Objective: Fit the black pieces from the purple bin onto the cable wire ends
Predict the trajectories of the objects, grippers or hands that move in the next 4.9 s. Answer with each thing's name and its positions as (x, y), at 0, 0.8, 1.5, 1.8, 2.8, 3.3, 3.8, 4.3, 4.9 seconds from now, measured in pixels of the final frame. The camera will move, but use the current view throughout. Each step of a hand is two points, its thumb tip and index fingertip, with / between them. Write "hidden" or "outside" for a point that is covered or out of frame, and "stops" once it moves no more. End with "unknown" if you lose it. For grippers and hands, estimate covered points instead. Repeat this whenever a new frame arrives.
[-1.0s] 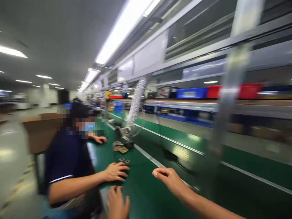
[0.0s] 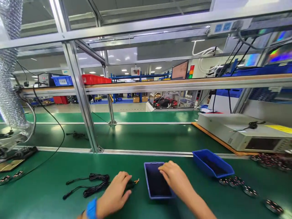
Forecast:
black cable with colored wire ends: (98, 184) (115, 179) (121, 181) stops
left hand: (128, 188)/(127, 183) (153, 167)/(154, 177) (156, 180)/(155, 187) (156, 181)/(155, 187) (156, 177)/(152, 186) (157, 178)/(152, 187) (157, 178)/(152, 187) (156, 173)/(152, 182) (157, 174)/(150, 182)
right hand: (163, 169)/(159, 173) (156, 179)/(154, 184) (162, 175)/(160, 176) (162, 174)/(160, 176) (161, 176)/(158, 178) (160, 175)/(158, 177) (160, 175)/(158, 177) (160, 174)/(154, 173) (155, 183)/(156, 188)

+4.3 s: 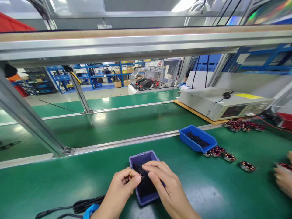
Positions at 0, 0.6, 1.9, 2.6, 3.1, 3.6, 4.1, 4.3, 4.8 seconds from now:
left hand: (142, 172)/(139, 183) (144, 175)/(136, 185) (144, 181)/(139, 189) (139, 173)/(139, 178) (141, 175)/(139, 180) (142, 176)/(137, 181) (142, 177)/(136, 183) stops
right hand: (148, 170)/(140, 170) (143, 176)/(143, 183) (149, 173)/(144, 176) (146, 178)/(143, 185) (144, 177)/(145, 182) (148, 172)/(145, 178) (147, 171)/(146, 180) (148, 171)/(147, 180) (144, 176)/(144, 186)

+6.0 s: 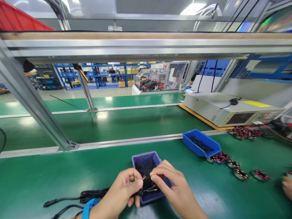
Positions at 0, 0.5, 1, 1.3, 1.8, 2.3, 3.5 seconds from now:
left hand: (147, 176)/(140, 182) (147, 176)/(142, 183) (149, 180)/(142, 186) (149, 180)/(142, 186) (148, 179)/(142, 184) (149, 182)/(143, 183) (151, 182)/(143, 189)
right hand: (152, 172)/(152, 182) (151, 171)/(149, 177) (152, 170)/(149, 177) (152, 169)/(149, 175) (153, 168)/(150, 175) (147, 171)/(145, 178) (147, 175)/(143, 180)

